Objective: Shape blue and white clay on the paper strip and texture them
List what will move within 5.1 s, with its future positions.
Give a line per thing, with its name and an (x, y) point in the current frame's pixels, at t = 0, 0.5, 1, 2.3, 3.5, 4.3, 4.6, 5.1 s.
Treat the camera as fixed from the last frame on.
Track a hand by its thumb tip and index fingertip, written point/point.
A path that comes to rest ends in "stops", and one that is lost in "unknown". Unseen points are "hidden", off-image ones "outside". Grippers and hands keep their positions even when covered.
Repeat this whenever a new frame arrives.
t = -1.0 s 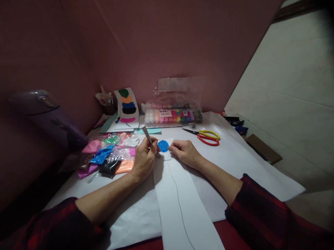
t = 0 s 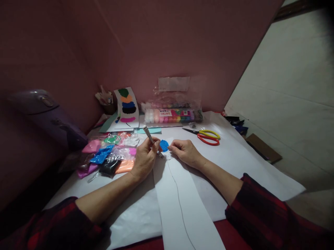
small metal fork: (152, 142) (152, 142) (153, 141) (153, 141) (145, 141) stops
left hand: (160, 141)/(160, 142) (159, 141)/(159, 142) (160, 141)/(160, 142) (162, 143)/(161, 145) (153, 138)/(153, 142) (153, 141)/(154, 142) (150, 140)/(152, 141) (153, 140)/(153, 141)

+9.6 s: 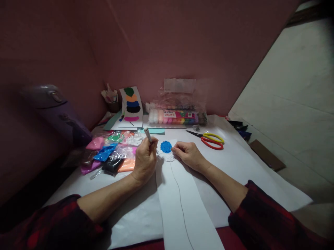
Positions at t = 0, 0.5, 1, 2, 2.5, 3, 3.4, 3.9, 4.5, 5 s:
small metal fork: (151, 142) (151, 142) (159, 146) (156, 144) stops
left hand: (156, 142)/(157, 144) (159, 142)/(161, 145) (164, 146)/(163, 152) (160, 144)/(161, 144) stops

